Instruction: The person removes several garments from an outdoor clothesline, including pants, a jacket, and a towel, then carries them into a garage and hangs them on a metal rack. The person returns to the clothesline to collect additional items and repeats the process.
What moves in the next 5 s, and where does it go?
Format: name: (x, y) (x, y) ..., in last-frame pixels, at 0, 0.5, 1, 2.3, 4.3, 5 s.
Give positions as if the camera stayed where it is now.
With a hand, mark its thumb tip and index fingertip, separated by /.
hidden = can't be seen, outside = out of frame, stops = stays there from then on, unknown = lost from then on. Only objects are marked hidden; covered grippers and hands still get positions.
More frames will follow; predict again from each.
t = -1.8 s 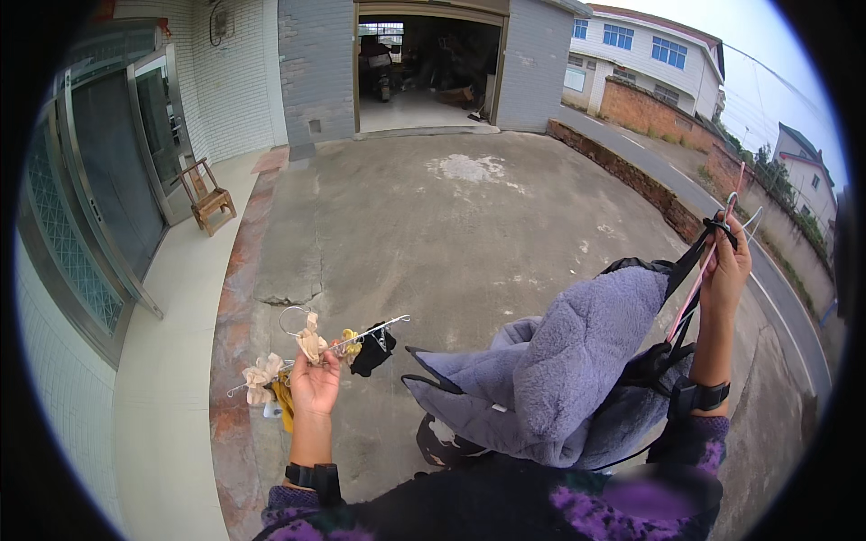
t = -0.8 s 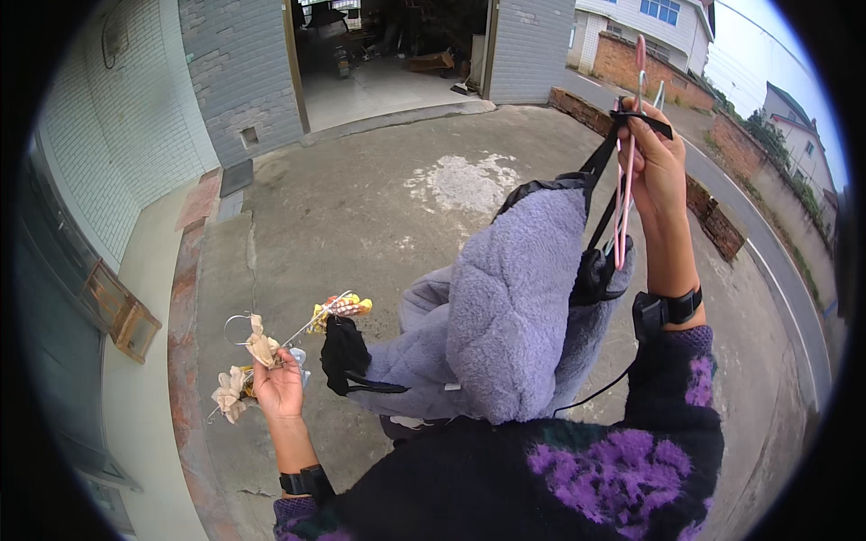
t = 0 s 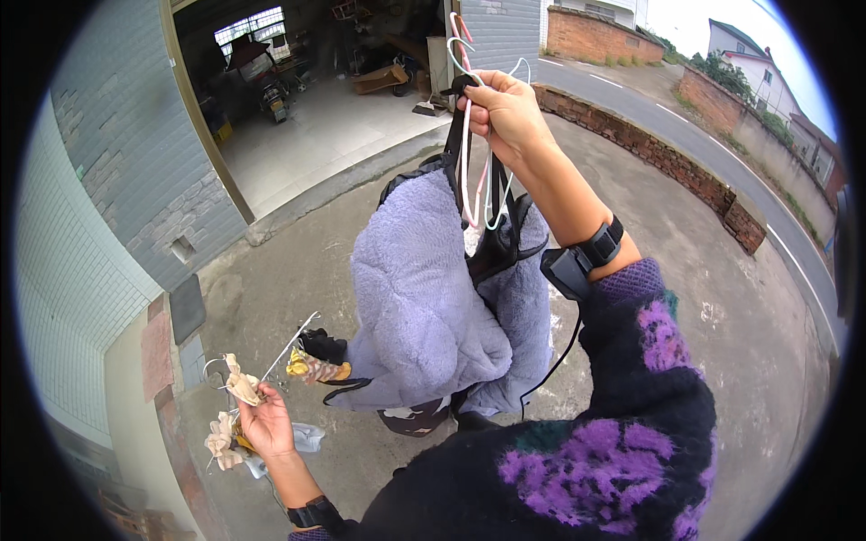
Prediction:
purple fleece garments on hangers: (433, 298) (396, 171) (366, 115) (252, 90) (252, 90) (320, 33)
metal clip hanger with socks: (264, 399) (276, 296) (278, 183) (218, 143) (226, 114) (421, 110)
left hand: (238, 398)/(240, 381) (249, 281)/(249, 270) (270, 178)/(268, 176) (212, 141)/(210, 142) (215, 111)/(211, 113) (426, 103)/(428, 105)
right hand: (465, 84)/(461, 79) (415, 48)/(411, 44) (384, 36)/(381, 33) (262, 55)/(259, 53) (241, 58)/(235, 60) (294, 26)/(288, 25)

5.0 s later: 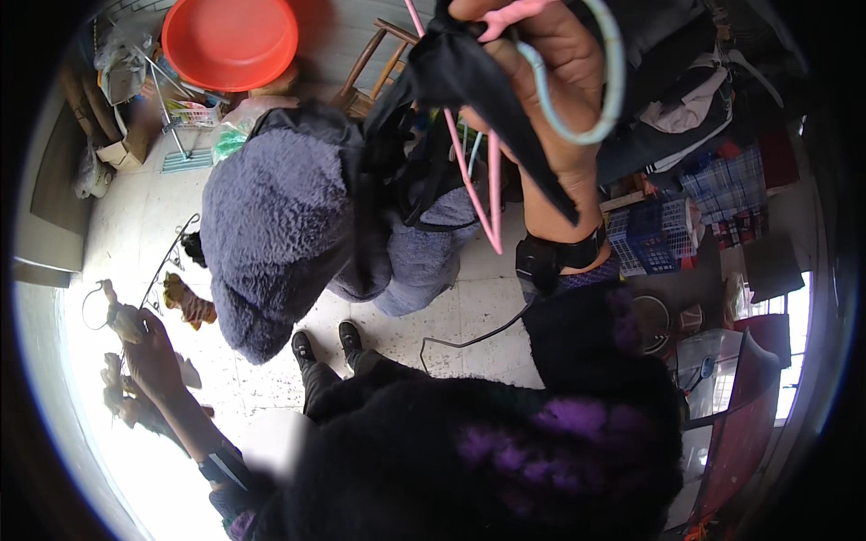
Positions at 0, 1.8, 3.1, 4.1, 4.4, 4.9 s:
purple fleece garments on hangers: (311, 230) (285, 246) outside outside outside outside
metal clip hanger with socks: (156, 331) (102, 64) outside outside hidden outside
right hand: (542, 85)/(525, 22) (386, 179)/(383, 132) unknown

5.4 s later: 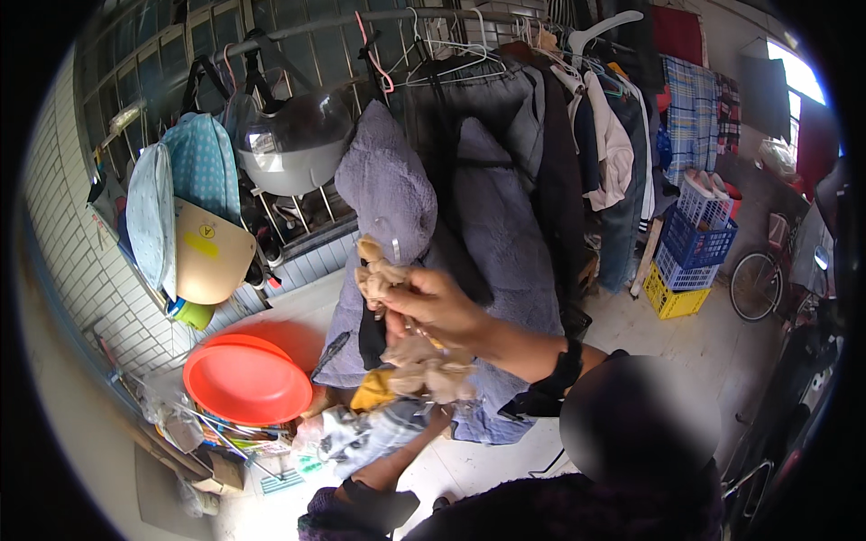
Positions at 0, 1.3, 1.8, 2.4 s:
purple fleece garments on hangers: (440, 257) (395, 256) (419, 272) (419, 272)
metal clip hanger with socks: (399, 365) (416, 105) (427, 134) hidden
left hand: (444, 409)/(427, 381) (324, 255)/(310, 218) (336, 296)/(319, 271) outside
right hand: (384, 291)/(370, 294) (382, 31)/(376, 39) (428, 57)/(419, 60) (295, 434)/(291, 429)

